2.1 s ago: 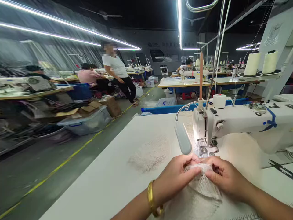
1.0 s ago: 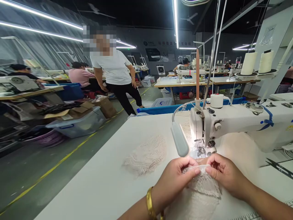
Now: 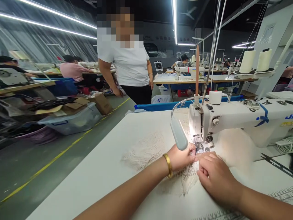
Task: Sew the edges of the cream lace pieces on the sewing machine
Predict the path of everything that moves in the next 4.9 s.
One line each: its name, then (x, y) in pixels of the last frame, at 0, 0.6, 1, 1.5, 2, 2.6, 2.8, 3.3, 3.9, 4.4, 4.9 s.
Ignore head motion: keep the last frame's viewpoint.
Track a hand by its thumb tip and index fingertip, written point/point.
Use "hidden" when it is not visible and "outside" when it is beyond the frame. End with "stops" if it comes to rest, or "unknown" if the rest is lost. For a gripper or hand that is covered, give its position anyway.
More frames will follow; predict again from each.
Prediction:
cream lace piece: (189, 174) (188, 173) (189, 173) (191, 174) (191, 172) (191, 172) (191, 172) (192, 170) stops
right hand: (204, 169)/(208, 174) (211, 170)/(203, 177) (211, 170)/(196, 172) (210, 170)/(196, 170) (210, 170)/(196, 170) (209, 169)/(197, 170) (210, 169)/(196, 170) (210, 169)/(197, 171) (211, 170)/(200, 174) (212, 170)/(200, 174) (211, 170)/(198, 172)

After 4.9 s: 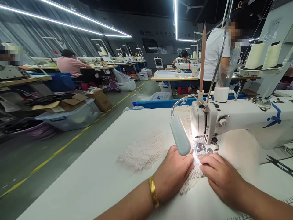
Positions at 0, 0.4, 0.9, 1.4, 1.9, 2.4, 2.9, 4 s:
cream lace piece: (195, 172) (195, 172) (196, 171) (196, 171) (196, 169) (196, 166) (196, 165) (196, 158)
left hand: (191, 162)/(192, 168) (194, 164)/(197, 161) (196, 166)/(197, 160) (196, 165)/(197, 156) (195, 163)/(197, 155) (194, 163)/(197, 156) (194, 163)/(195, 162) (195, 162)/(196, 172)

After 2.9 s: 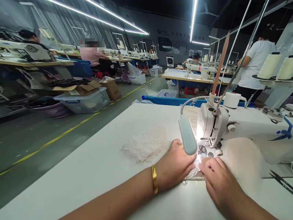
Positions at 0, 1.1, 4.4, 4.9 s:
cream lace piece: (196, 167) (197, 161) hidden hidden
cream lace piece: hidden hidden (159, 166) (196, 194)
left hand: (194, 164)/(195, 164) (195, 164)/(195, 175) (156, 155)/(156, 160) (201, 170)/(198, 173)
right hand: (211, 174)/(200, 176) (210, 174)/(200, 177) (205, 180)/(199, 173) (201, 175)/(202, 176)

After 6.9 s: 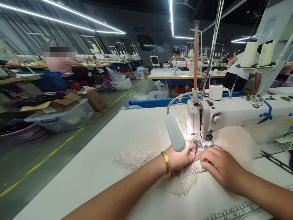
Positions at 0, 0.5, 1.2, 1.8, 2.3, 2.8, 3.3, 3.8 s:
cream lace piece: (186, 174) (186, 174) (190, 171) (192, 164) (193, 159) (194, 156) (194, 154) (194, 152)
left hand: (196, 160)/(191, 159) (188, 146)/(186, 148) (191, 153)/(189, 161) (193, 158)/(194, 152) (192, 159)/(193, 156) (190, 157)/(192, 162) (191, 157)/(193, 163) (191, 157)/(195, 163)
right hand: (204, 164)/(204, 169) (211, 169)/(202, 176) (209, 169)/(196, 173) (207, 166)/(198, 172) (207, 167)/(199, 173) (206, 167)/(195, 168) (204, 164)/(196, 162) (205, 162)/(202, 170)

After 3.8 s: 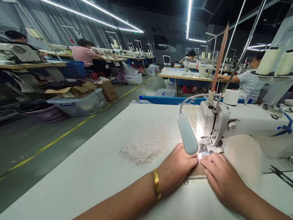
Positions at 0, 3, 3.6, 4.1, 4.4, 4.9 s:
cream lace piece: hidden (205, 191) (201, 189) (199, 188) (200, 188) (203, 186)
left hand: (196, 160)/(199, 167) (192, 202)/(179, 207) (189, 174)/(192, 173) (194, 165)/(193, 175) (192, 175)/(189, 172) (202, 173)/(196, 182)
right hand: (210, 168)/(206, 176) (212, 165)/(205, 165) (209, 174)/(202, 175) (209, 174)/(203, 179) (210, 174)/(204, 179) (209, 173)/(207, 182)

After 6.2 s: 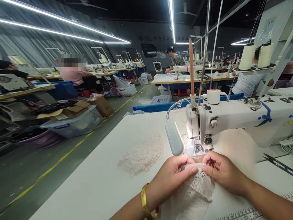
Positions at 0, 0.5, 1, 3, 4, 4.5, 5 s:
cream lace piece: (198, 186) (197, 189) (190, 210) (190, 167) (188, 166) stops
left hand: (198, 167)/(193, 175) (197, 166)/(194, 176) (191, 191)/(189, 197) (185, 156)/(186, 158) (186, 156)/(188, 159) unknown
right hand: (200, 167)/(205, 170) (201, 166)/(208, 172) (199, 202)/(207, 203) (209, 173)/(207, 175) (205, 176)/(203, 176) outside (289, 179)/(276, 168)

